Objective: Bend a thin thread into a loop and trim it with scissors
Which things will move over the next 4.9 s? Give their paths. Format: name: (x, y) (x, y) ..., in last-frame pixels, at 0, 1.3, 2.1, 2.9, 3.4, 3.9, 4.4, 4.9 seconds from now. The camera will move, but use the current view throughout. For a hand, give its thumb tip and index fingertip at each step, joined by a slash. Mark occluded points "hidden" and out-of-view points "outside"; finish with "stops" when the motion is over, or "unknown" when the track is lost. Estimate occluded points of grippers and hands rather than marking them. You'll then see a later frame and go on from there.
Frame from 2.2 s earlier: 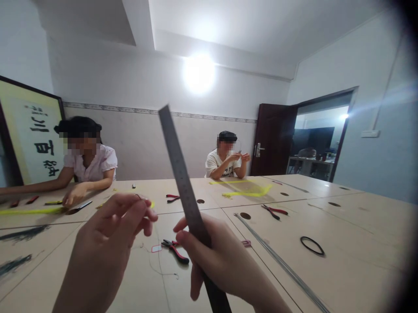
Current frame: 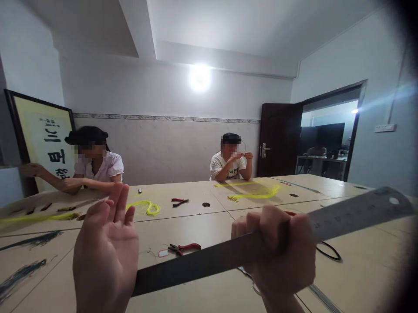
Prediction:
steel ruler: (274, 239) (258, 251) (297, 220) (306, 217) (310, 265) (307, 259) (271, 246) (275, 233)
thin dark thread loop: (110, 199) (156, 251) (187, 233) (190, 238) (190, 242) (192, 242) (187, 230) (203, 240)
left hand: (108, 194)/(114, 193) (152, 204)/(150, 213) (180, 234)/(185, 243) (192, 237)/(191, 261) (190, 241)/(186, 265) (191, 242)/(189, 263) (187, 235)/(181, 252) (195, 246)/(195, 259)
right hand: (296, 203)/(275, 250) (169, 254)/(165, 274) (207, 225)/(206, 225) (191, 234)/(196, 247) (189, 237)/(194, 251) (190, 238)/(195, 254) (208, 221)/(207, 238) (224, 214)/(228, 218)

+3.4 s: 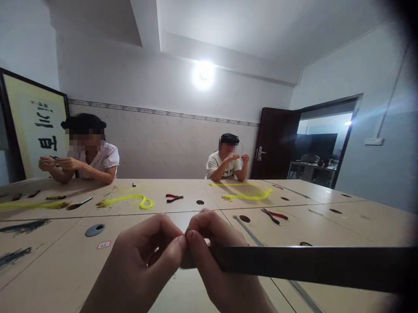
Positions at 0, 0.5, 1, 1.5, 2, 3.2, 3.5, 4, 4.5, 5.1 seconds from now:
steel ruler: (307, 263) (304, 258) (271, 244) (276, 231) (275, 235) (283, 228) (203, 207) (198, 207) (212, 202) (272, 238)
thin dark thread loop: (187, 236) (188, 236) (185, 224) (201, 235) (203, 239) (200, 238) (190, 234) (188, 234) (187, 233) (196, 229)
left hand: (188, 235)/(182, 259) (188, 236)/(185, 257) (184, 229)/(178, 246) (192, 240)/(192, 253) (192, 247)/(194, 261) (189, 243)/(191, 258) (183, 234)/(185, 253) unknown
right hand: (187, 231)/(191, 245) (187, 233)/(191, 248) (207, 216)/(205, 233) (225, 210)/(228, 214) (224, 210)/(227, 217) (224, 205)/(225, 207) (191, 199)/(185, 206) (187, 216)/(181, 208) (193, 197)/(188, 215) (228, 219)/(224, 240)

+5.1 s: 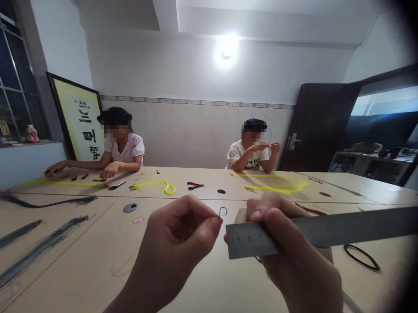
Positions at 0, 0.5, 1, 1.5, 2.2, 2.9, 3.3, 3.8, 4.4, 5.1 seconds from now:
steel ruler: (323, 231) (323, 231) (321, 233) (322, 232) (321, 233) (320, 233) (320, 234) (320, 234) (321, 235) (240, 169)
thin dark thread loop: (223, 213) (229, 224) (228, 224) (228, 225) (228, 226) (227, 227) (227, 227) (226, 229) (226, 230) (187, 209)
left hand: (216, 222)/(216, 233) (217, 230)/(222, 242) (218, 233)/(225, 244) (214, 233)/(218, 246) (216, 232)/(218, 241) (217, 235)/(219, 244) (215, 236)/(216, 244) (213, 238)/(217, 251) (211, 234)/(217, 244) (186, 212)/(185, 219)
right hand: (262, 207)/(256, 228) (257, 209)/(258, 233) (258, 210)/(260, 234) (256, 208)/(255, 234) (257, 210)/(257, 233) (255, 208)/(255, 233) (257, 211)/(258, 235) (258, 210)/(258, 237) (257, 210)/(258, 234) (216, 188)/(215, 196)

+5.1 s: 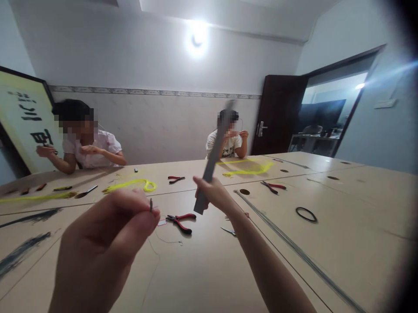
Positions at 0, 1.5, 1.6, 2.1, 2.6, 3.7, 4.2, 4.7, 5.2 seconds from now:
steel ruler: (213, 158) (195, 214) stops
thin dark thread loop: (152, 205) (183, 202) (185, 204) (184, 210) (186, 206) (187, 211) (188, 214) (189, 212) (157, 200)
left hand: (152, 209)/(148, 217) (177, 205)/(181, 214) (178, 206)/(183, 215) (177, 213)/(181, 227) (180, 210)/(189, 216) (182, 214)/(187, 229) (187, 214)/(185, 234) (178, 217)/(183, 230) (154, 206)/(155, 216)
right hand: (192, 179)/(192, 187) (186, 211)/(178, 207) (187, 210)/(180, 211) (188, 213)/(185, 221) (188, 211)/(186, 214) (190, 219)/(189, 224) (197, 225)/(192, 233) (190, 220)/(191, 232) (239, 196)/(242, 200)

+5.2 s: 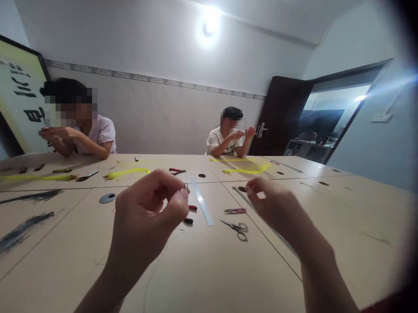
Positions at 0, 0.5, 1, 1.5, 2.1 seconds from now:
thin dark thread loop: (186, 187) (166, 179) (161, 185) (155, 187) (159, 188)
left hand: (181, 192)/(188, 201) (161, 187)/(163, 199) (157, 193)/(158, 208) (150, 193)/(147, 211) (152, 196)/(150, 218)
right hand: (246, 190)/(248, 194) (240, 234)/(239, 229) (237, 231)/(237, 226) (240, 233)/(243, 232) (243, 225)/(239, 220)

